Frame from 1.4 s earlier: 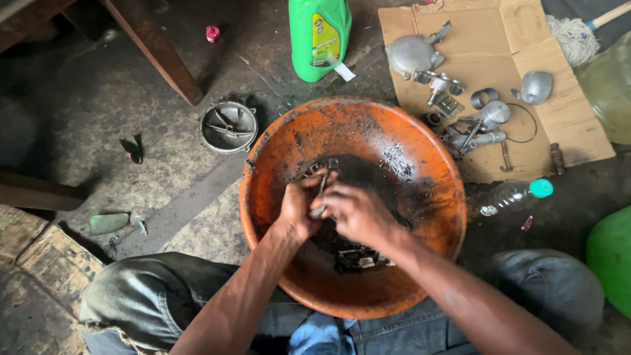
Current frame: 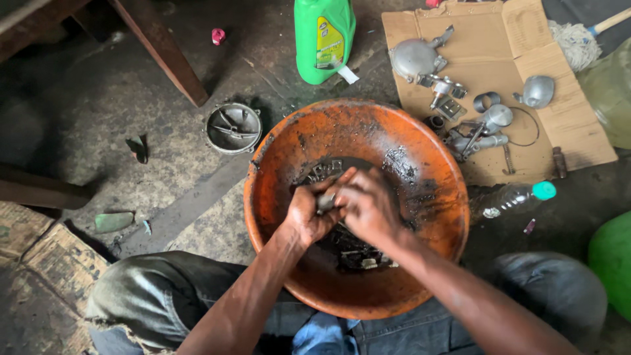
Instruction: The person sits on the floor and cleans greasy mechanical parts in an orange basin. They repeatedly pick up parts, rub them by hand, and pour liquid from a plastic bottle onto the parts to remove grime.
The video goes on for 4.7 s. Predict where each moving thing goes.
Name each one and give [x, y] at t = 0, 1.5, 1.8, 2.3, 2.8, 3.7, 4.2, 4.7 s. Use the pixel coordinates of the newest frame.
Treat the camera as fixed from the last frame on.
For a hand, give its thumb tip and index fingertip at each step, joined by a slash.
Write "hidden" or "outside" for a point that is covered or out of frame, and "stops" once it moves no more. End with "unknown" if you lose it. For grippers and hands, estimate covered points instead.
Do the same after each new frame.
small grey scrubbing pad: [325, 201] [320, 203] [317, 207] [365, 182] [330, 208] [374, 173] [373, 182] [379, 175]
greasy slender metal bolts: [321, 195] [322, 182] [321, 184] [329, 191] [325, 190] [295, 170] hidden hidden
left hand: [326, 179]/[346, 170] [316, 177]/[324, 171] [317, 173]/[326, 167] [336, 204]/[338, 191] [316, 173]/[340, 177] [307, 162]/[313, 169] [330, 191]/[325, 177] [334, 195]/[330, 178]
right hand: [351, 200]/[336, 189] [349, 202]/[331, 194] [343, 205]/[328, 198] [382, 186]/[371, 175] [361, 196]/[347, 190] [390, 179]/[381, 163] [383, 191]/[377, 174] [386, 189]/[383, 180]

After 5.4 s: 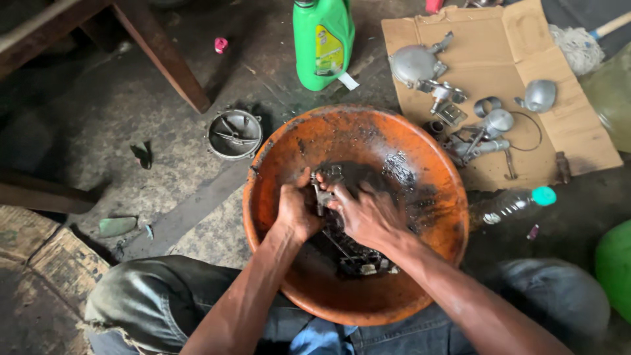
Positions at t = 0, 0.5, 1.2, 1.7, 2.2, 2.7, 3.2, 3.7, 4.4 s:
small grey scrubbing pad: [325, 198] [319, 213] [342, 192] [325, 216] [351, 183] [320, 190] [351, 190] [322, 195] [373, 185]
greasy slender metal bolts: [318, 195] [316, 192] [321, 198] [325, 199] [319, 196] [311, 187] [315, 186] [315, 189] [298, 187]
left hand: [306, 170]/[317, 181] [304, 167]/[316, 178] [304, 163]/[316, 176] [312, 166]/[323, 178] [318, 177]/[329, 186] [321, 188]/[330, 188] [310, 172]/[320, 182] [318, 181]/[326, 188] [307, 156]/[308, 170]
right hand: [341, 211]/[329, 195] [352, 216]/[332, 199] [360, 204]/[341, 188] [352, 207]/[343, 199] [368, 199]/[363, 184] [352, 198]/[343, 185] [372, 200]/[362, 183] [354, 198]/[345, 185] [387, 193]/[385, 182]

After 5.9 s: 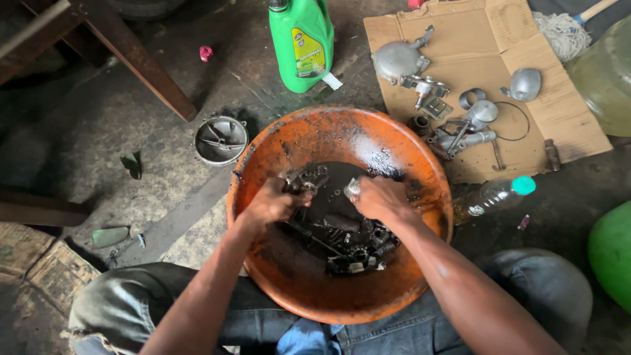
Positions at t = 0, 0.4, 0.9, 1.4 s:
small grey scrubbing pad: [352, 188] [318, 180] [315, 199] [334, 191]
greasy slender metal bolts: [294, 187] [289, 187] [284, 185] [272, 182]
left hand: [307, 198]/[303, 197] [311, 197]/[311, 193] [299, 185]/[305, 190] [280, 184]/[292, 181]
right hand: [360, 197]/[367, 194] [322, 187]/[330, 170] [315, 204]/[325, 187] [342, 203]/[337, 192]

